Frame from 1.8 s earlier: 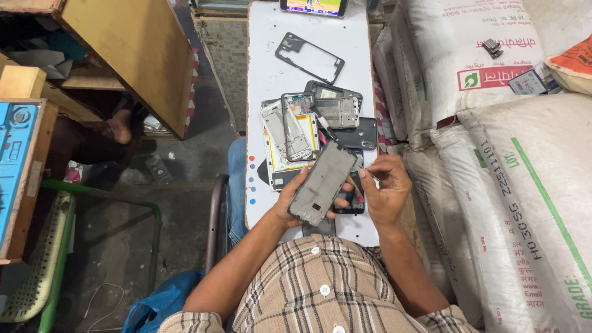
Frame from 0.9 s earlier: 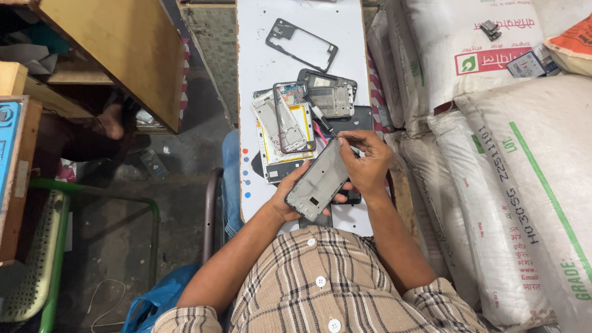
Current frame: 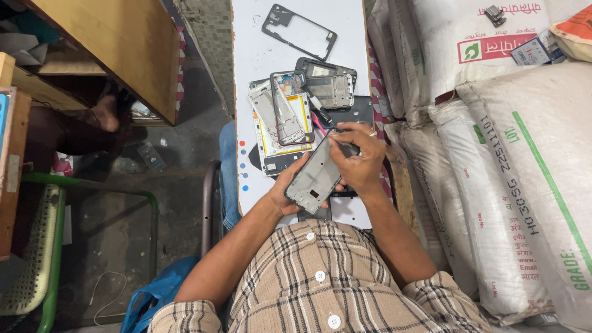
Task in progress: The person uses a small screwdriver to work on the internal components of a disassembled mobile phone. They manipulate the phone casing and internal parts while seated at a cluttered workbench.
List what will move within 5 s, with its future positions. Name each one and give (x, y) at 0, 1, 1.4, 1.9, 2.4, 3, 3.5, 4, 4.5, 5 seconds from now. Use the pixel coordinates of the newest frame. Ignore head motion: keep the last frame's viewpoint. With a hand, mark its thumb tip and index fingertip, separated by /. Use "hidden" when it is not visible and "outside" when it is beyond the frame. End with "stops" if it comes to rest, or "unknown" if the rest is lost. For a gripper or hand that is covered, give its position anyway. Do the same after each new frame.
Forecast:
grey metal phone chassis: (318, 175) (318, 174) (318, 170) (320, 168) (325, 162) (325, 160) (325, 162) (326, 163) (325, 162) (322, 170)
right hand: (333, 142)/(336, 136) (331, 140)/(337, 136) (321, 151)/(327, 149) (317, 160)/(322, 157) (305, 182)/(307, 181) (302, 180)/(303, 178) (300, 194)/(301, 191) (299, 187)/(302, 184) (299, 190)/(302, 187) (336, 130)/(343, 130)

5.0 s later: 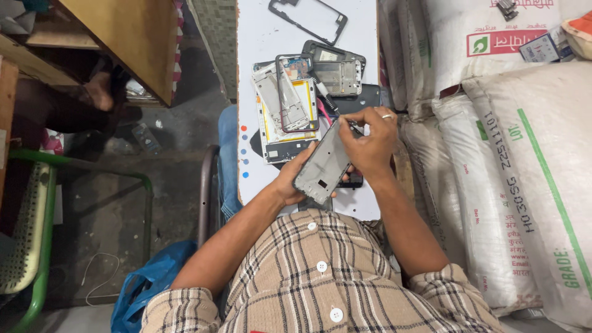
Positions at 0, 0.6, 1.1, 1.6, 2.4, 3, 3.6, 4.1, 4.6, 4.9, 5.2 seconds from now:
right hand: (342, 120)/(349, 121) (339, 121)/(345, 120) (340, 119)/(348, 118) (297, 190)/(299, 185) (328, 170)/(328, 165) (304, 184)/(304, 178) (344, 129)/(348, 124) (343, 130)/(348, 130) (348, 126)/(352, 124) stops

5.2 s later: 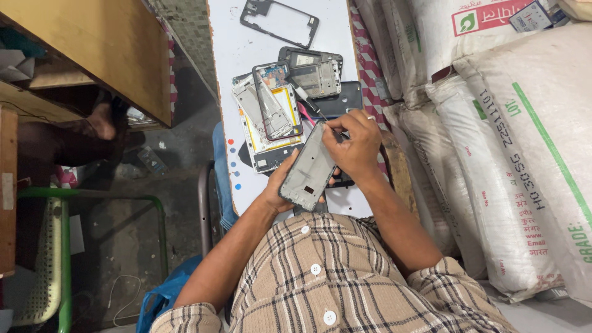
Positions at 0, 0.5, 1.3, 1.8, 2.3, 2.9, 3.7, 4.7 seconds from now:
grey metal phone chassis: (312, 168) (315, 162) (337, 161) (335, 180) (323, 165) (314, 167) (310, 154) (311, 155)
left hand: (294, 149)/(328, 154) (293, 148)/(323, 153) (313, 154)/(337, 156) (319, 156)/(345, 168) (303, 145)/(334, 153) (294, 148)/(327, 150) (288, 144)/(321, 152) (288, 144)/(316, 160)
right hand: (326, 127)/(332, 127) (292, 189)/(296, 186) (301, 194)/(303, 189) (336, 155)/(338, 150) (327, 129)/(329, 123) (316, 132)/(319, 127) (288, 174)/(291, 167) (291, 175)/(292, 167)

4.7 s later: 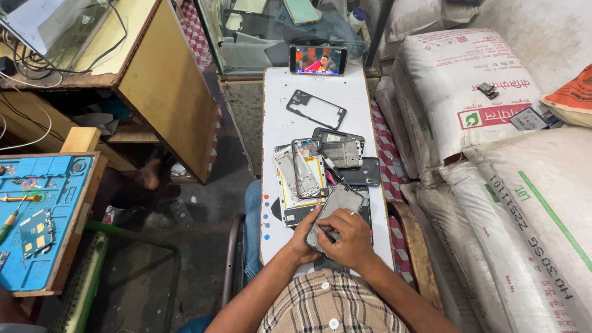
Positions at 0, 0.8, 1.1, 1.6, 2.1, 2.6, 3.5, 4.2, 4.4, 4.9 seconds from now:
grey metal phone chassis: (335, 217) (335, 217) (334, 218) (335, 218) (335, 218) (335, 218) (336, 218) (356, 216) (337, 222) (335, 221)
left hand: (316, 206)/(340, 222) (315, 205)/(343, 222) (316, 205)/(343, 222) (316, 204)/(342, 222) (317, 204)/(342, 223) (317, 204)/(341, 221) (316, 205)/(343, 222) (338, 202)/(359, 217) (319, 211)/(342, 220) (316, 207)/(340, 224)
right hand: (318, 231)/(320, 224) (320, 228)/(321, 222) (320, 228)/(321, 223) (320, 228)/(321, 223) (320, 227)/(321, 222) (320, 227)/(321, 222) (321, 227)/(322, 223) (336, 225)/(338, 220) (322, 231)/(324, 225) (320, 229)/(321, 224)

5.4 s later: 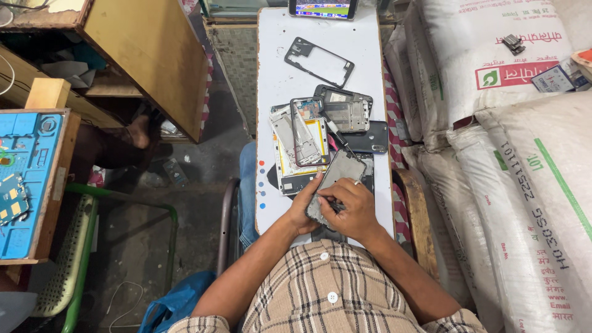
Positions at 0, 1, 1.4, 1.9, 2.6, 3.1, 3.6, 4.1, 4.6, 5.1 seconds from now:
right hand: (321, 199)/(322, 194) (320, 199)/(322, 194) (321, 200)/(322, 194) (320, 199)/(321, 194) (320, 199)/(320, 194) (319, 199)/(321, 194) (320, 199)/(321, 194) (320, 200)/(321, 195) (316, 211)/(316, 206) (314, 212)/(313, 207)

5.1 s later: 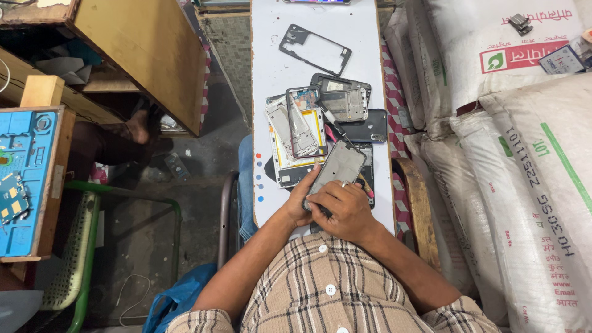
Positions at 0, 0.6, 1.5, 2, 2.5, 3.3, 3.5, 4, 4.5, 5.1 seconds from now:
right hand: (312, 204)/(311, 198) (316, 201)/(315, 197) (321, 198)/(315, 194) (323, 196)/(316, 190) (325, 195)/(316, 188) (310, 202)/(307, 197) (306, 206)/(304, 201) (307, 212)/(306, 207) (329, 177)/(332, 172) (311, 211)/(311, 207)

